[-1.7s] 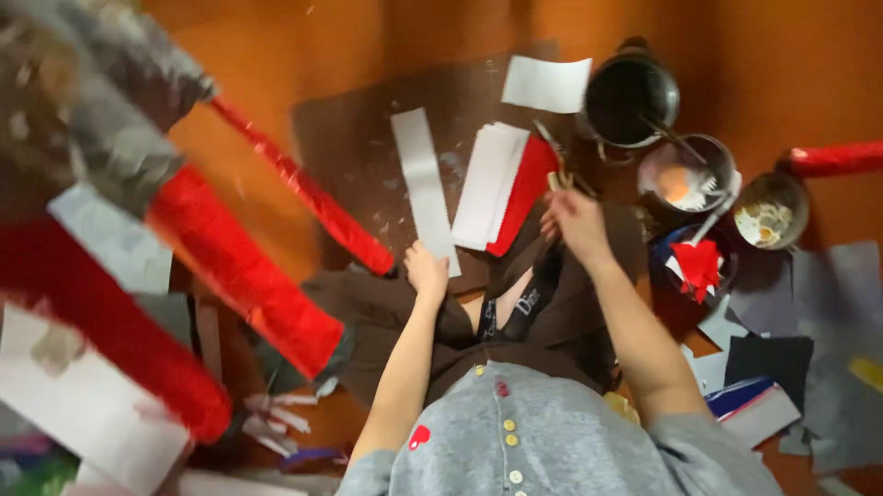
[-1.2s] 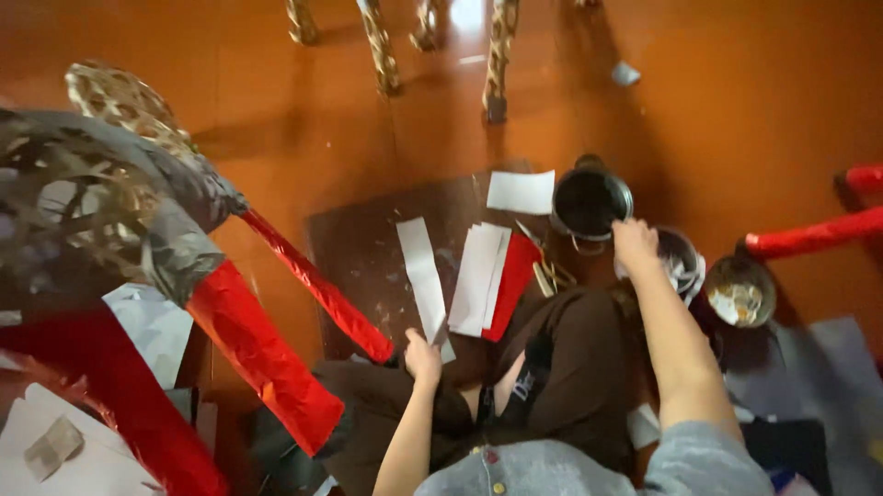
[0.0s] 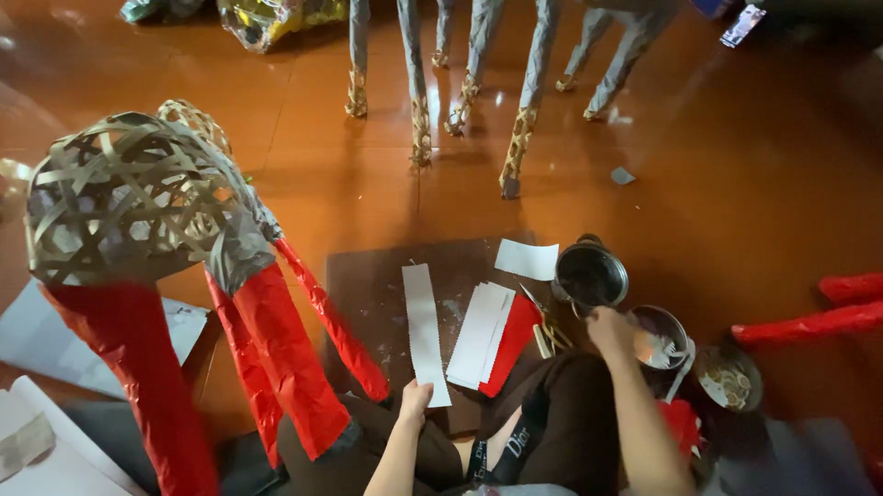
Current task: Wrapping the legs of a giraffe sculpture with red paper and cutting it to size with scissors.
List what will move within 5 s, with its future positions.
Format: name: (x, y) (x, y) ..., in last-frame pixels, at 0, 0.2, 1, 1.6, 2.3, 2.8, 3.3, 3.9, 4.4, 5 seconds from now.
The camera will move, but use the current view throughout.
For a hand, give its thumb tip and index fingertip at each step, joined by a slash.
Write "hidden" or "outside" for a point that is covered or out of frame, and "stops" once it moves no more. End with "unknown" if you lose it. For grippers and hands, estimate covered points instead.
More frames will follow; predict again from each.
red and white serrated paper strip: (424, 333) (424, 333) (424, 330) (422, 324) (424, 327) (428, 330) (428, 322) (425, 318) (433, 361) (436, 370)
thin glue brush: (582, 306) (571, 307) (579, 286) (456, 317) (413, 292) (454, 392) (477, 393) (494, 388) (438, 323) (441, 320)
left hand: (432, 388)/(435, 378) (432, 389)/(435, 378) (432, 388)/(428, 369) (431, 361)/(429, 363) (434, 371)/(432, 371) (434, 370)/(433, 374) (434, 365)/(438, 368) (436, 361)/(442, 367) (439, 409)/(446, 410) (441, 416)/(447, 416)
right hand: (590, 318)/(592, 318) (571, 328)/(568, 332) (575, 312)/(576, 311) (481, 334)/(477, 325) (446, 332)/(432, 308) (487, 417)/(470, 402) (486, 413)/(487, 425) (515, 411)/(505, 407) (466, 354)/(455, 340) (463, 353)/(455, 335)

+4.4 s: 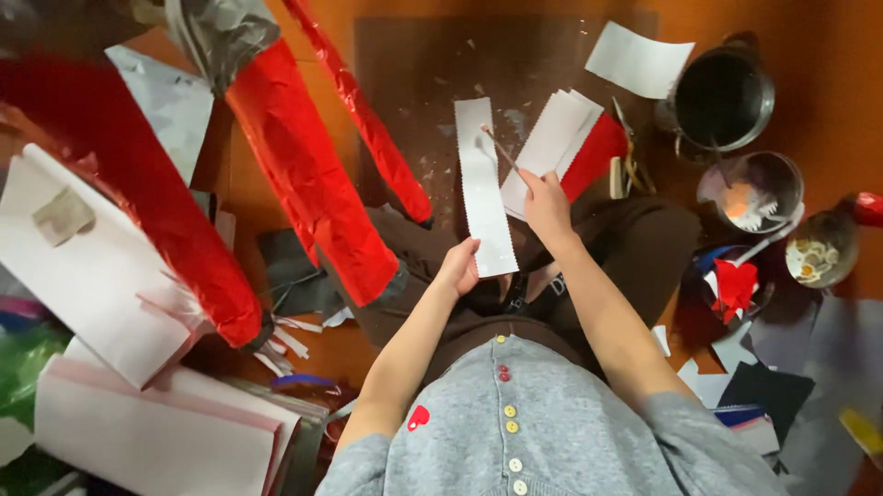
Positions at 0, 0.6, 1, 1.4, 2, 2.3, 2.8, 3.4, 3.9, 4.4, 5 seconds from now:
red and white serrated paper strip: (481, 186) (484, 196) (479, 199) (488, 192) (535, 159) (414, 145) (197, 89) (139, 66) (115, 107) (150, 97) (178, 38)
thin glue brush: (505, 154) (507, 149) (501, 162) (683, 141) (739, 179) stops
left hand: (482, 240)/(488, 239) (483, 247)/(488, 245) (480, 245)/(485, 242) (497, 239)/(497, 221) (519, 160)/(523, 141) (345, 167)/(361, 153) (151, 124)/(182, 91) (119, 114)/(191, 94) (133, 122)/(180, 80) (136, 112)/(177, 70) (257, 89)/outside
right hand: (529, 193)/(519, 174) (524, 190)/(517, 165) (520, 184)/(514, 165) (689, 148)/(678, 143) (540, 192)/(538, 188) (470, 157)/(464, 152) (256, 87)/(267, 87) (192, 84)/(221, 91) (138, 140)/(129, 136) (166, 122)/(165, 123) (212, 51)/(241, 18)

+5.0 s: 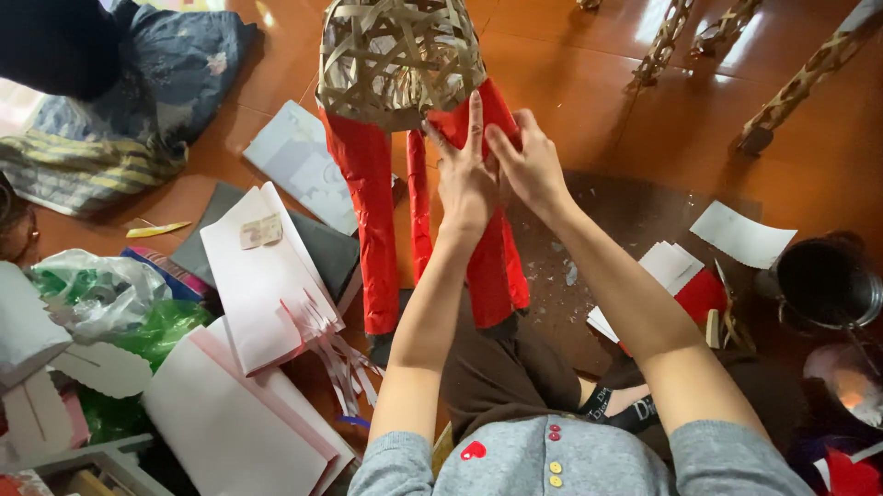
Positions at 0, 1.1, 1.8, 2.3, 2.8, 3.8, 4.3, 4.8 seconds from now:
woven giraffe sculpture with red legs: (414, 124) (414, 124) (426, 146) (370, 147) (370, 147) (370, 147) (370, 147) (381, 206)
left hand: (486, 161)/(474, 100) (508, 194)/(446, 146) (516, 278)/(466, 243) (538, 320)/(543, 316) (556, 318)/(560, 312) (389, 389)/(382, 386) (403, 370)/(405, 371) (470, 312)/(474, 311)
right hand: (482, 132)/(497, 123) (529, 94)/(504, 93) (549, 127)/(518, 160) (671, 369)/(674, 370) (725, 371)/(723, 352) (655, 328)/(653, 334) (660, 325)/(657, 333) (542, 319)/(519, 275)

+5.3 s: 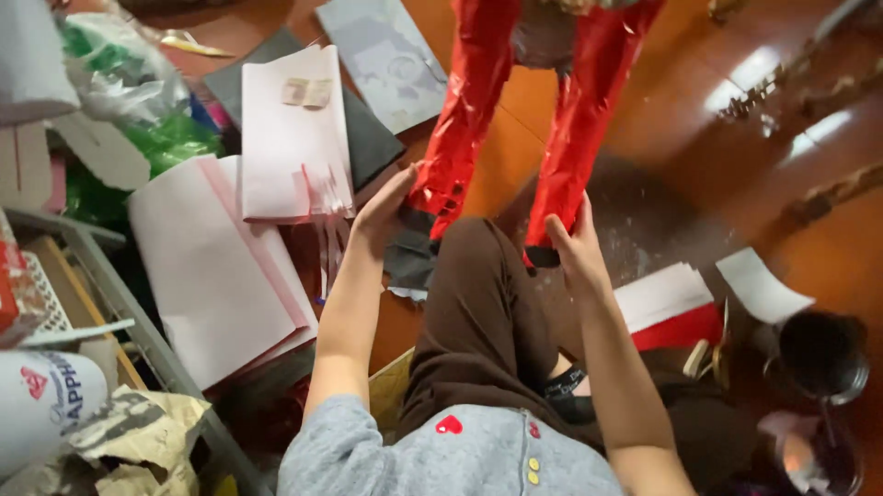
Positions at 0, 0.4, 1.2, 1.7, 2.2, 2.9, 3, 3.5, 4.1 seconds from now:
woven giraffe sculpture with red legs: (545, 48) (589, 34) (640, 61) outside (578, 5) stops
bunch of thin red and white paper offcuts: (328, 220) (328, 220) (328, 220) (328, 220) (328, 220) (328, 220) (328, 220) (329, 201) (512, 194)
left hand: (420, 164)/(434, 153) (493, 168)/(483, 123) (540, 199)/(538, 193) (527, 210)/(527, 207) (527, 202)/(522, 205) (436, 175)/(434, 163) (378, 166)/(371, 156) (333, 171)/(325, 173) (517, 231)/(503, 223)
right hand: (552, 210)/(579, 179) (585, 204)/(620, 172) (577, 195)/(579, 200) (568, 134)/(544, 141) (516, 151)/(518, 149) (468, 242)/(470, 218) (466, 240)/(465, 220) (461, 238)/(459, 225) (577, 233)/(576, 198)

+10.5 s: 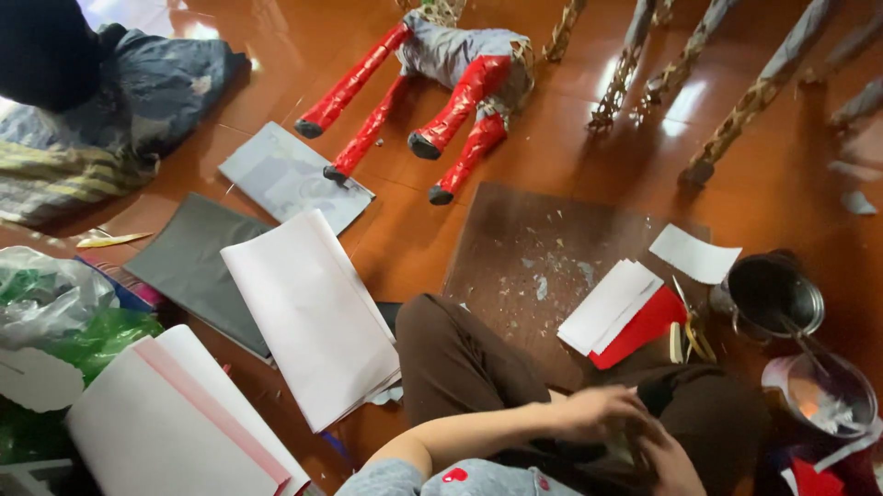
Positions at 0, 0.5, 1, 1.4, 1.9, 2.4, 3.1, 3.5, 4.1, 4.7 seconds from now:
folded stack of white-backed red paper: (312, 317) (312, 317) (312, 317) (312, 317) (312, 317) (312, 317) (322, 316) (314, 292) (581, 191) (584, 260)
left hand: (611, 435)/(650, 426) outside outside outside outside outside (290, 335)/(264, 342) (287, 328)/(285, 328) (490, 277)/(475, 260) (548, 289)/(540, 256)
right hand: (637, 436)/(630, 419) outside outside outside outside outside (629, 411)/(636, 418) (624, 405)/(627, 413) (624, 252)/(645, 217) (637, 289)/(644, 261)

